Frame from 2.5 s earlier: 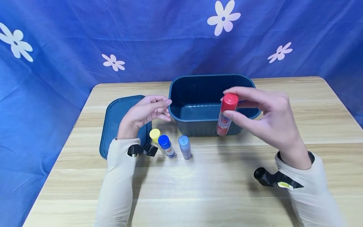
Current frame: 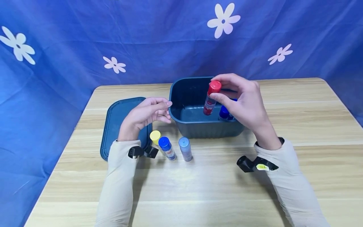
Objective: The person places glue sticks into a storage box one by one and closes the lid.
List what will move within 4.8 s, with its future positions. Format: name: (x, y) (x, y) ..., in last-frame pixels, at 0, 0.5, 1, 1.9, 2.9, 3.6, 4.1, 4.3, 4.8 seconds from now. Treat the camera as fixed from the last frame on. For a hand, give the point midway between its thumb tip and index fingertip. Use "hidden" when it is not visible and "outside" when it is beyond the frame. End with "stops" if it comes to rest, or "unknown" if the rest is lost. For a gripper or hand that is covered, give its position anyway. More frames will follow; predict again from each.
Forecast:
red glue stick: (212, 98) (206, 103) (202, 107) (202, 113) (202, 114) stops
right hand: (203, 88) (195, 95) (191, 101) (189, 109) (189, 111) (187, 108) (224, 82) (240, 82) (244, 85)

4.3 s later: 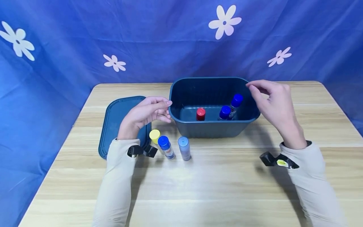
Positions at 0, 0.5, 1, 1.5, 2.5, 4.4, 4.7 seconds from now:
light blue glue stick: (184, 148) (184, 148) (184, 148) (184, 148) (185, 148) (174, 100) (178, 94)
left hand: (160, 106) (161, 104) (151, 99) (171, 140) (177, 145) (153, 85) (166, 76)
right hand: (240, 84) (244, 86) (242, 87) (243, 87) (244, 92) (248, 100) (247, 100)

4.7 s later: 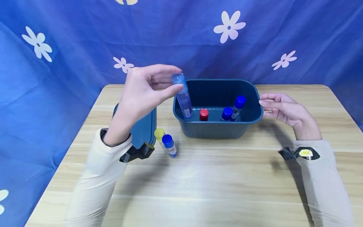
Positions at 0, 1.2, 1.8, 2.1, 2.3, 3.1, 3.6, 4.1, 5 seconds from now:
light blue glue stick: (183, 96) (190, 100) (191, 109) (190, 110) (189, 110) (192, 109) stops
left hand: (172, 79) (182, 88) (186, 102) (184, 105) (183, 105) (186, 102) (186, 102) (183, 99) (167, 128)

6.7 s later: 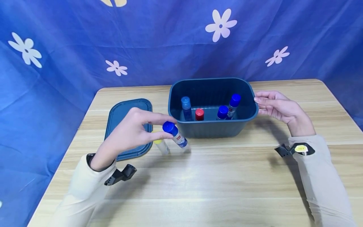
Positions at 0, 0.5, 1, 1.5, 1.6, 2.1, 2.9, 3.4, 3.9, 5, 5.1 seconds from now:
white glue stick with blue cap: (175, 134) (172, 129) (175, 124) (183, 111) (186, 110) (197, 92) (197, 81) (200, 90) (205, 94) (206, 102) (206, 102)
left hand: (164, 130) (160, 117) (163, 108) (172, 92) (176, 89) (189, 68) (188, 60) (196, 73) (202, 80) (202, 93) (201, 93)

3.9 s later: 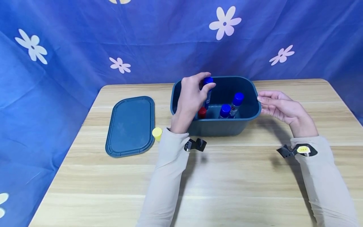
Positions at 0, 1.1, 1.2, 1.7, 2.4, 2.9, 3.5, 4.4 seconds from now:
white glue stick with blue cap: (208, 93) (209, 100) (209, 101) (208, 101) (208, 100) (204, 100) stops
left hand: (205, 78) (204, 91) (204, 92) (203, 92) (204, 93) (202, 89) (168, 86) (146, 129)

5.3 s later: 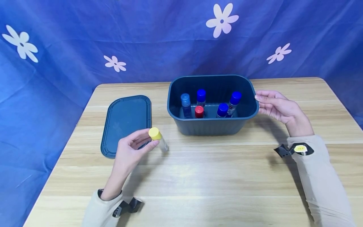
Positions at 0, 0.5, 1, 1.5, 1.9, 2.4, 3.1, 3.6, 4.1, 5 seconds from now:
clear glue stick with yellow cap: (159, 139) (159, 139) (159, 139) (159, 139) (160, 136) (161, 134) (163, 129) (164, 124) (168, 115) (178, 108)
left hand: (145, 137) (144, 136) (146, 137) (146, 135) (146, 131) (147, 129) (149, 123) (151, 118) (156, 109) (165, 99)

